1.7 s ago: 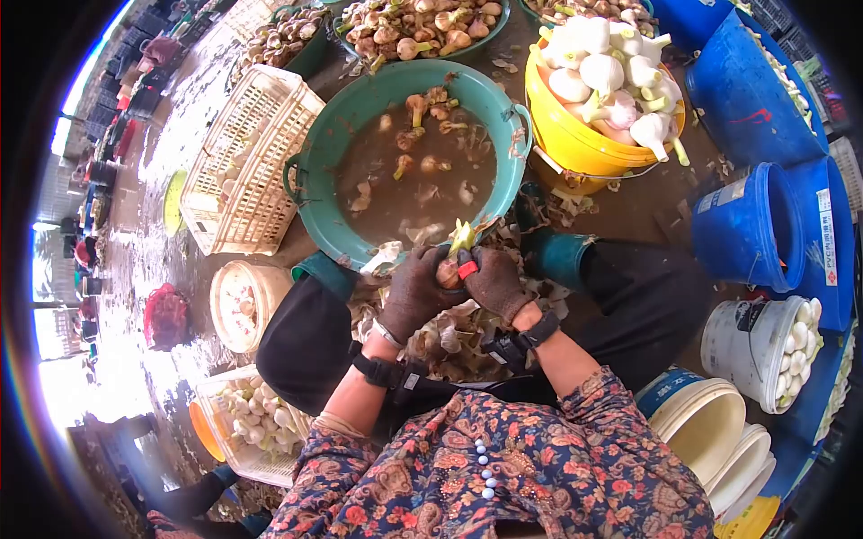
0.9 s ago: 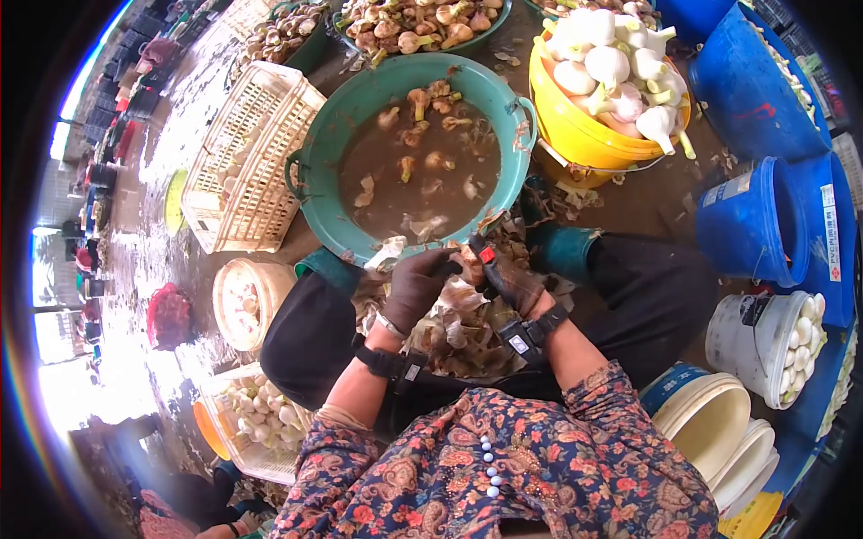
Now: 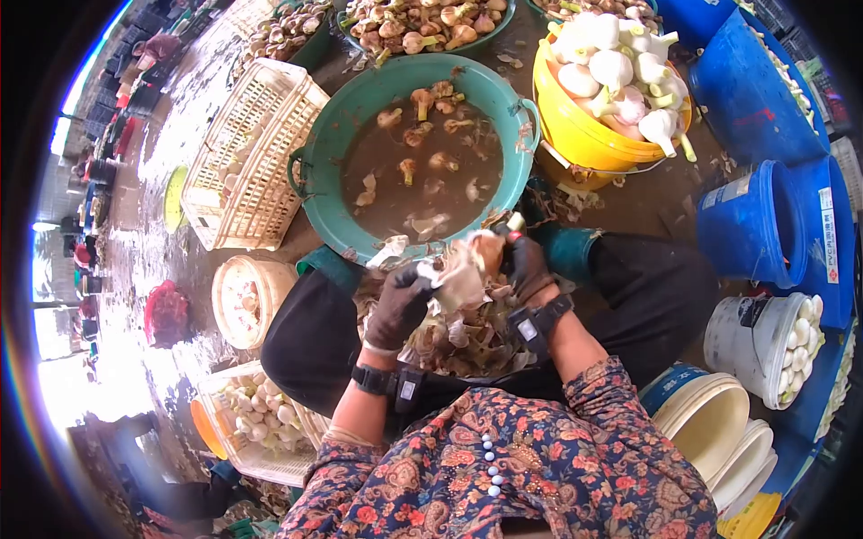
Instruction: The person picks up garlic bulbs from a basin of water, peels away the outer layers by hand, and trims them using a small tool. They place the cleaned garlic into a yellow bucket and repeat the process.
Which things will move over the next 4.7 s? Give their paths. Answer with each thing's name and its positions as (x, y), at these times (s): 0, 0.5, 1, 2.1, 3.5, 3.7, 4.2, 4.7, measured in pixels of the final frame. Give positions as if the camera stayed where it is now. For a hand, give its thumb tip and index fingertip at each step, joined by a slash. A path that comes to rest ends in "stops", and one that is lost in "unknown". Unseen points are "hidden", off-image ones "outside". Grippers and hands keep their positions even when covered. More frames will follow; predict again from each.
large garlic bulb: (485, 251) (485, 267) (480, 238) (491, 245) (471, 253) (469, 260) (589, 162) (649, 94)
small knife with red band: (511, 234) (499, 238) (515, 233) (519, 233) (501, 243) (498, 244) (629, 166) (662, 102)
left hand: (429, 278)/(433, 281) (466, 264)/(464, 261) (442, 271)/(448, 283) (523, 334)/(518, 324) (466, 263)/(455, 272) (466, 263)/(463, 281) (462, 265)/(446, 253) (460, 243)/(448, 237)
right hand: (503, 227)/(495, 232) (490, 242)/(481, 237) (494, 236)/(477, 227) (504, 232)/(489, 229) (493, 232)/(464, 233) (487, 236)/(473, 240) (624, 146)/(626, 150) (653, 87)/(678, 78)

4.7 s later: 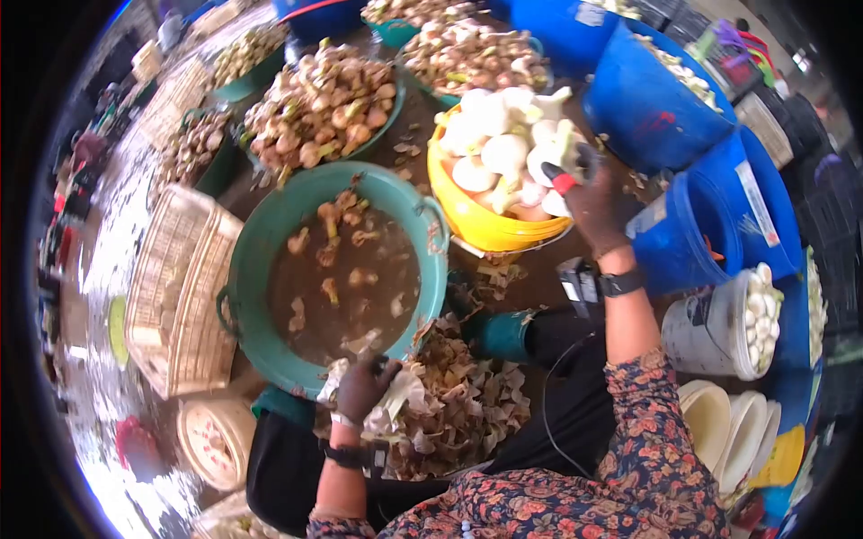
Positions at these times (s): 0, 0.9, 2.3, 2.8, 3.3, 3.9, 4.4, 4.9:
garlic bulb: (360, 278) (366, 285) (421, 381) (400, 380) (403, 376) (397, 390) (398, 397) (411, 358)
small knife with red band: (562, 181) (438, 346) (431, 364) (433, 401) (418, 400) (414, 408) (412, 410) (446, 354)
left hand: (398, 367)/(385, 362) (372, 290)/(368, 283) (410, 389)/(408, 373) (384, 375)/(375, 360) (385, 380)/(381, 377) (367, 386)/(375, 384) (372, 390)/(377, 388) (315, 415)/(308, 402)
right hand: (550, 170)/(575, 147) (426, 341)/(422, 339) (417, 368)/(419, 387) (413, 409)/(395, 359) (406, 396)/(400, 356) (413, 398)/(389, 381) (397, 405)/(393, 371) (430, 348)/(417, 360)

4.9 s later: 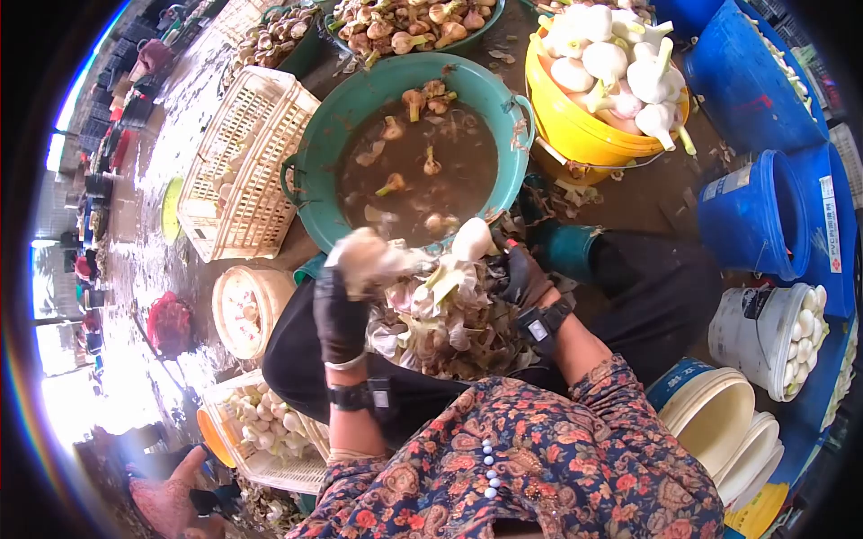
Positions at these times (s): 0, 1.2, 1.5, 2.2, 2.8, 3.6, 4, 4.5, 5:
garlic bulb with thick stem: (438, 224) (419, 210) (454, 215) (464, 255) (459, 272) (492, 242) (486, 248) (377, 207) hidden
small knife with red band: (510, 244) (769, 21) (565, 179) (502, 252) (487, 281) (520, 230) (510, 234) (500, 232) (494, 239)
left hand: (358, 271)/(355, 258) (423, 229)/(422, 208) (457, 229)/(461, 215) (475, 281)/(466, 252) (434, 258)/(447, 262) (443, 359)/(438, 336) (466, 311)/(470, 300) (363, 208)/(372, 193) (431, 195)/(419, 195)
right hand: (494, 233)/(479, 244) (712, 22)/(683, 12) (552, 163)/(556, 163) (490, 247)/(477, 257) (461, 284)/(454, 257) (499, 229)/(489, 222) (493, 230)/(482, 234) (485, 216)/(465, 233) (481, 221)/(466, 238)

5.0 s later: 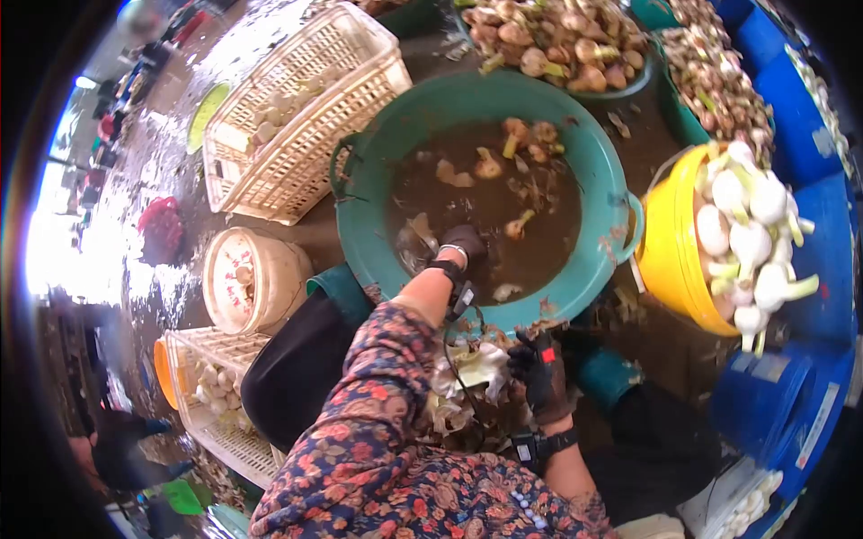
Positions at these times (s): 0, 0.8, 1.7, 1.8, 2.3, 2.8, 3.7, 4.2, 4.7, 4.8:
small garlic bulb with green stem: hidden (510, 376) (508, 380) (506, 378) (492, 382) (541, 349) hidden hidden hidden hidden
small garlic bulb with thin stem: (516, 226) (516, 226) (516, 226) (516, 226) (516, 226) (516, 226) (523, 313) (538, 383) (527, 388) (529, 400)
small knife with red band: (547, 354) (527, 379) (527, 387) (521, 407) (516, 388) (577, 347) (544, 320) (561, 374) (547, 413) (557, 397)
left hand: (492, 251)/(477, 241) (519, 404)/(520, 362) (502, 373)/(502, 363) (493, 363)/(497, 359) (472, 362)/(480, 359) (460, 335)/(450, 301) (530, 343)/(530, 304) (528, 393)/(547, 356) (500, 383)/(499, 373) (500, 379)/(501, 355)
right hand: (546, 334)/(517, 334) (527, 365)/(530, 368) (513, 381)/(504, 377) (505, 403)/(509, 369) (512, 376)/(510, 366) (566, 334)/(550, 327) (540, 310)/(539, 315) (545, 381)/(537, 353) (534, 407)/(526, 383) (539, 395)/(523, 383)

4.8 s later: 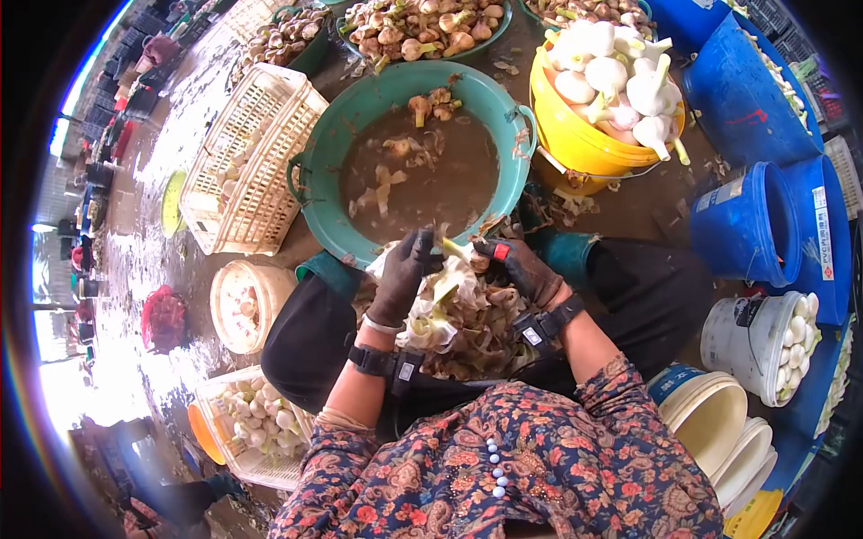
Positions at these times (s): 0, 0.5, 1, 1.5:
small garlic bulb with thin stem: (475, 259) (464, 268) (467, 263) (454, 278)
small knife with red band: (499, 251) (488, 259) (494, 253) (476, 271)
left hand: (440, 245)/(440, 235) (466, 283)/(460, 279) (460, 275)/(438, 247) (464, 294)/(454, 273)
right hand: (479, 249)/(469, 253) (481, 273)/(464, 253) (475, 261)/(465, 260) (464, 265)/(463, 260)

